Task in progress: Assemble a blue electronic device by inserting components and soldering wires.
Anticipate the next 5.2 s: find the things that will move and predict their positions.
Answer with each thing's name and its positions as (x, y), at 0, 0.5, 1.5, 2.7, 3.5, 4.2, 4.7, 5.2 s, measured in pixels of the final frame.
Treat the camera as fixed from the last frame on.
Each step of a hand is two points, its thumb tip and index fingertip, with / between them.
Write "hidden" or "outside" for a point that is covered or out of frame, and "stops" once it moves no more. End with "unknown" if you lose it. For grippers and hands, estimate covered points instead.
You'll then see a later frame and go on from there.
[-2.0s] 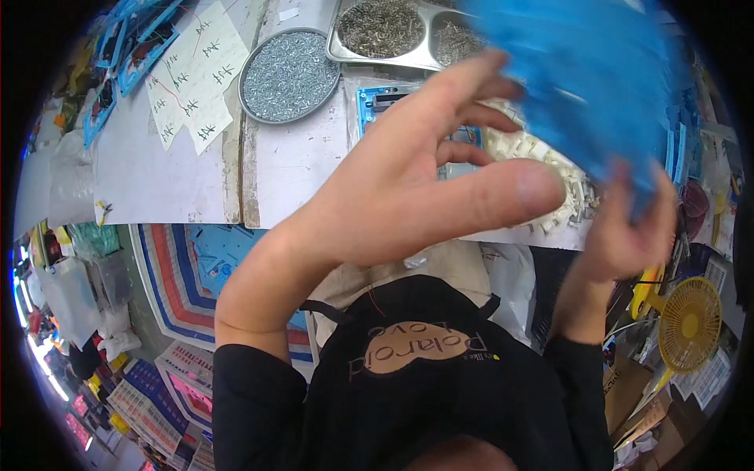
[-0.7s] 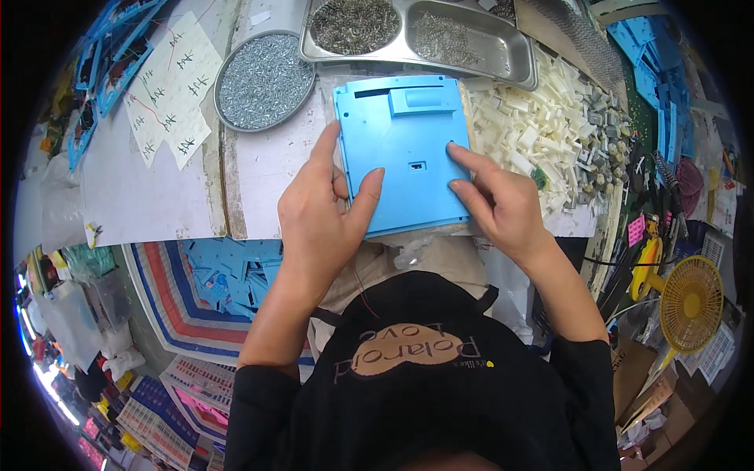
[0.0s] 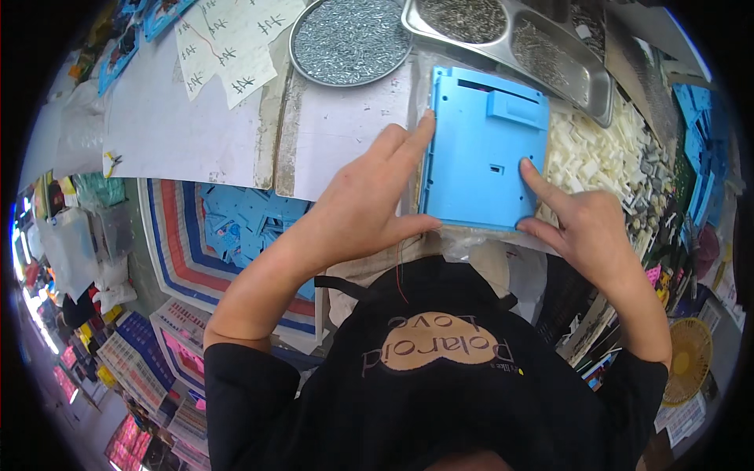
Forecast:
small silver screw: hidden hidden hidden hidden hidden (551, 169) (564, 174) (561, 182)
left hand: (431, 220)/(431, 111) (387, 94)/(384, 60) (434, 100)/(436, 92) (325, 37)/(319, 38) (467, 171)/(471, 168) (507, 202)/(517, 195) (503, 185)/(514, 174) (515, 167)/(528, 149)
right hand: (528, 228)/(522, 162) (537, 217)/(536, 171) (561, 84)/(555, 80) (354, 7)/(362, 8) (547, 163)/(551, 153) (552, 176)/(557, 165) (565, 179)/(572, 171) (564, 186)/(572, 178)

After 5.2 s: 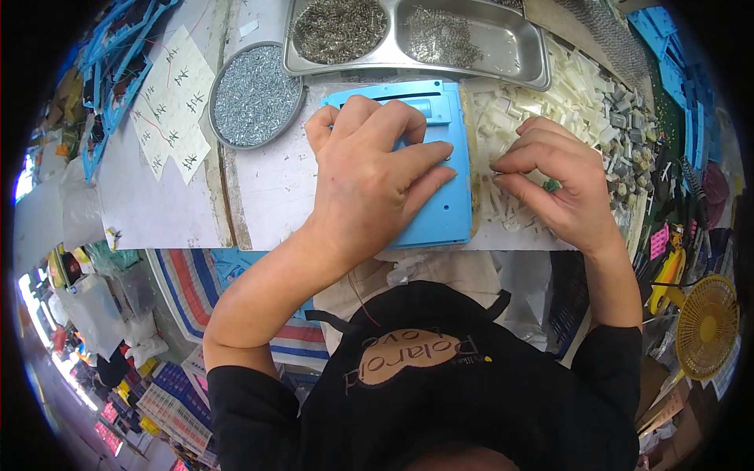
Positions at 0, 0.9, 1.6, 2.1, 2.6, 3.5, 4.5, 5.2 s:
gray electric screwdriver: hidden hidden hidden hidden (687, 220) (669, 230) (617, 333) (648, 283)
small silver screw: (495, 175) hidden hidden (401, 188) (397, 189) hidden hidden hidden
left hand: (437, 175)/(442, 152) (396, 203)/(401, 197) (416, 228)/(426, 239) (396, 198)/(395, 191) (388, 201)/(385, 188) (399, 200)/(399, 187) (423, 195)/(425, 187) (423, 198)/(429, 185)
right hand: (501, 179)/(505, 168) (461, 196)/(460, 182) (456, 290)/(420, 214) unknown

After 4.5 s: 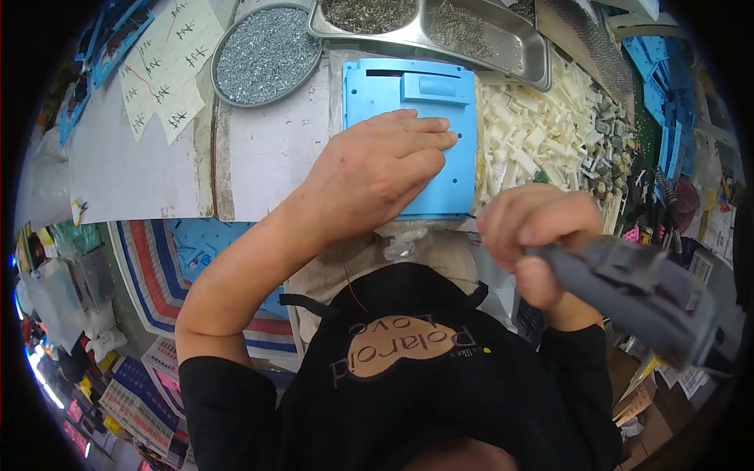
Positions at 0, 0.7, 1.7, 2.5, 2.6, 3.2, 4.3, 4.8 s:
gray electric screwdriver: (624, 288) (651, 237) (638, 41) (714, 236) (713, 227) outside (501, 7) (572, 94)
left hand: (431, 169)/(435, 161) (430, 172)/(439, 160) (425, 171)/(433, 160) (354, 168)/(379, 173) (356, 168)/(379, 176) (396, 187)/(383, 189) (395, 185)/(389, 182) (365, 166)/(358, 156)
right hand: (516, 294)/(536, 238) (533, 230)/(543, 179) (587, 44)/outside (628, 443)/(735, 280) unknown

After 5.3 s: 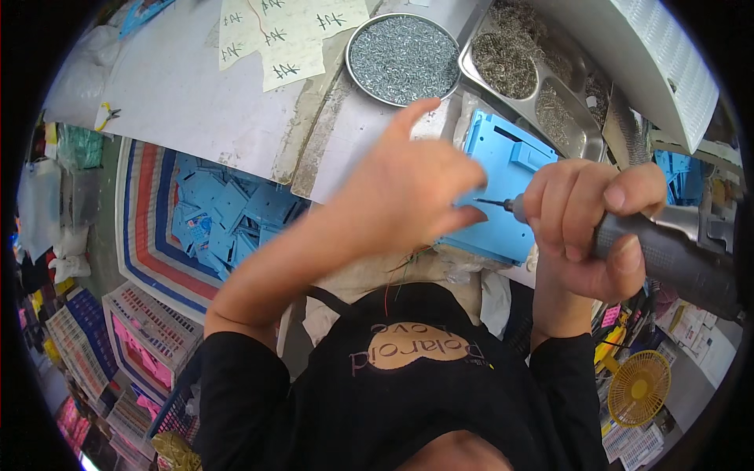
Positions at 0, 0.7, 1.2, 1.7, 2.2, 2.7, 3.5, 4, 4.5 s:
blue plastic back cover: (501, 186) (501, 186) (501, 186) (501, 186) (501, 186) (501, 186) (434, 113) (251, 254) hidden
gray electric screwdriver: (654, 247) (595, 262) (642, 277) (620, 322) (570, 347) (671, 247) (696, 300) (697, 225) (707, 196)
left hand: (466, 183)/(464, 165) (404, 70)/(397, 70) (453, 220)/(451, 208) (448, 255)/(463, 226) (430, 254)/(473, 213) (497, 228)/(521, 206) (331, 97)/(313, 68) (223, 240)/(212, 254) unknown
right hand: (627, 261)/(614, 191) (459, 230)/(486, 210) (627, 302)/(618, 236) (574, 345)/(568, 280) (452, 290)/(468, 260) (626, 208)/(629, 179) (683, 283)/(692, 240) (669, 208)/(668, 179) (674, 221)/(700, 196)

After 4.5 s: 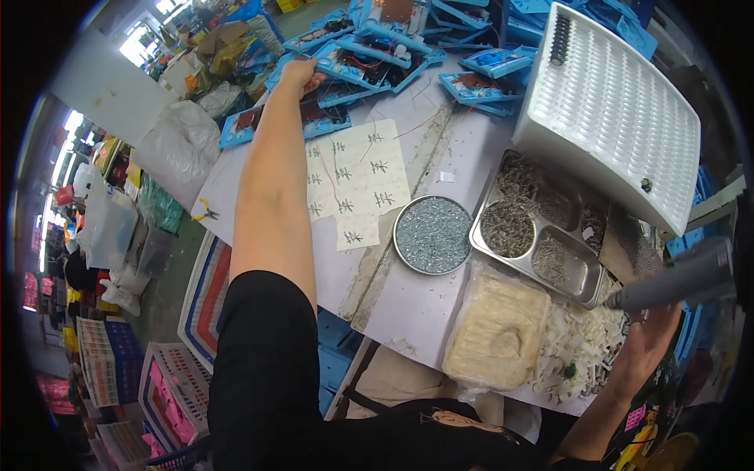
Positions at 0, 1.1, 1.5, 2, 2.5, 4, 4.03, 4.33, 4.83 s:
gray electric screwdriver: (681, 280) (655, 200) stops
blue device housing with brown circuit board: (295, 73) (509, 331) (497, 328) stops
left hand: (321, 54)/(321, 67) (477, 385)/(499, 371) (471, 385)/(486, 377) (487, 401)/(508, 389) (436, 385)/(434, 382) (449, 378)/(455, 367) stops
right hand: (644, 321)/(681, 282) (543, 320)/(543, 320) (532, 313)/(544, 318) (512, 429)/(524, 418) (459, 382)/(465, 361) (520, 356)/(524, 347) (521, 358)/(525, 348) (521, 349)/(521, 343) (520, 345)/(525, 335)

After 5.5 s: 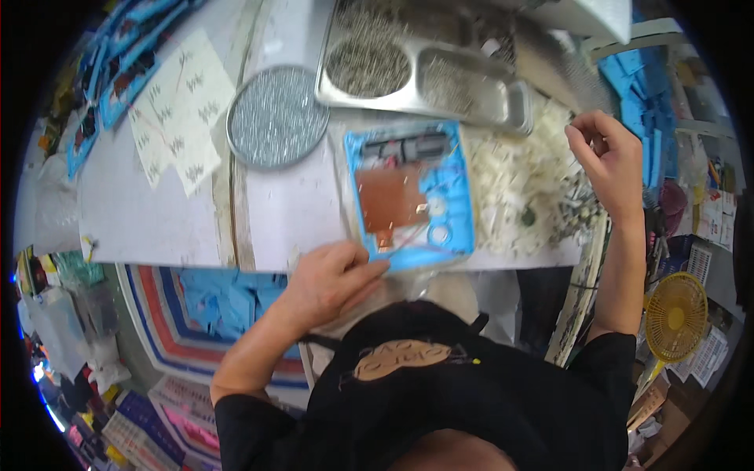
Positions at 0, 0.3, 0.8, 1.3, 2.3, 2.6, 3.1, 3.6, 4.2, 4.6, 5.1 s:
left hand: (374, 290)/(382, 273) (375, 286)/(379, 272) (375, 290)/(384, 276) (370, 283)/(381, 265) (369, 289)/(377, 267) (391, 240)/(399, 201) (398, 228)/(394, 193) (407, 226)/(389, 196) (409, 223)/(397, 190) (411, 224)/(401, 188) (383, 238)/(385, 221)
right hand: (571, 136)/(577, 134) (611, 4)/(612, 4) unknown

